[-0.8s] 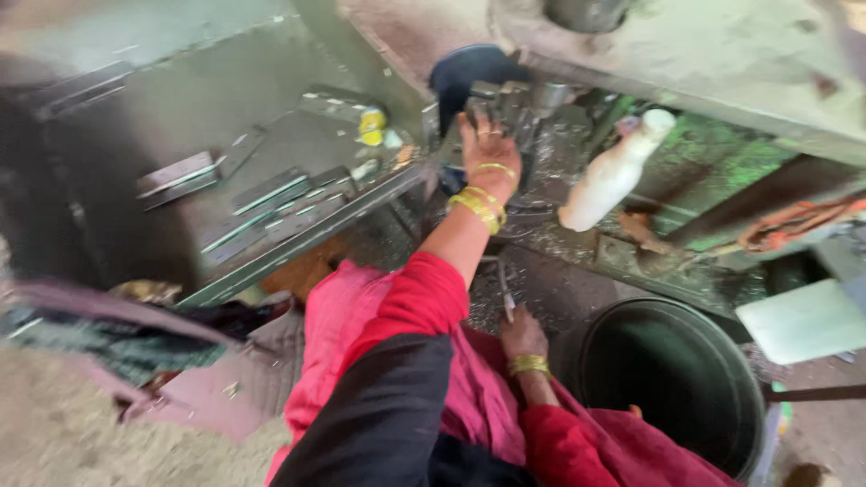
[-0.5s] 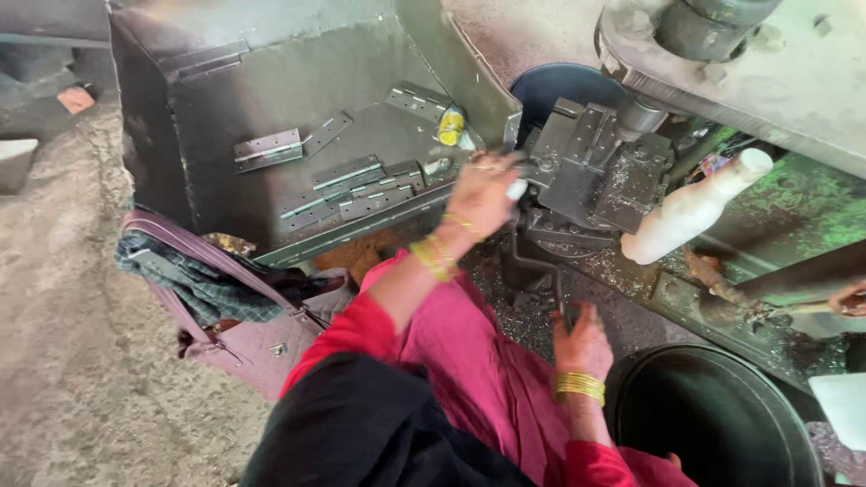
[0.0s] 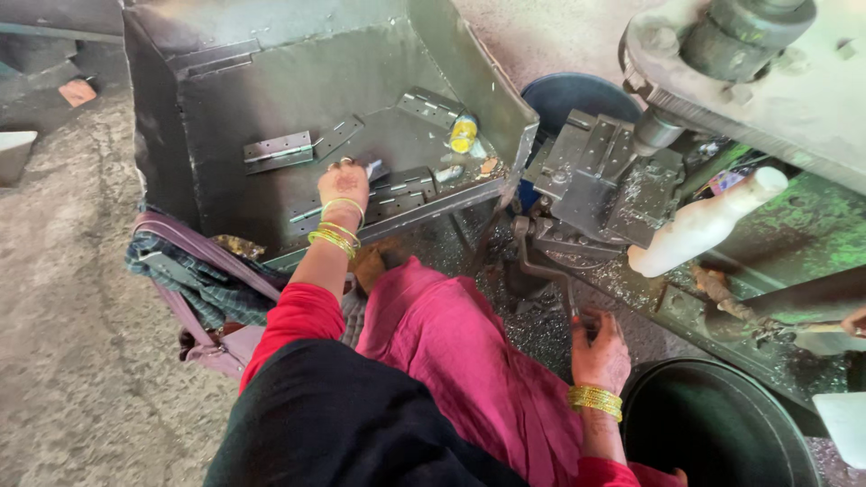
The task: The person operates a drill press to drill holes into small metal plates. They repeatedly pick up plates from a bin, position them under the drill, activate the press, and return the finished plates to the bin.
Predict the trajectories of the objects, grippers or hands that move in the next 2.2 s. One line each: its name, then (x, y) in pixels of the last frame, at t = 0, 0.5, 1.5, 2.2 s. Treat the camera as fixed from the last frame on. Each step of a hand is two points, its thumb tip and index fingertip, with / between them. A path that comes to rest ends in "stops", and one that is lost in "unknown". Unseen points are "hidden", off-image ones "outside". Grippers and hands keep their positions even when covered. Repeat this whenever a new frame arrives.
metal hinge plate: (369, 173) (368, 180) (537, 80) (592, 204)
left hand: (361, 167)/(357, 165) (362, 200)/(352, 170) (498, 139)/(514, 109) (560, 244)/(578, 222)

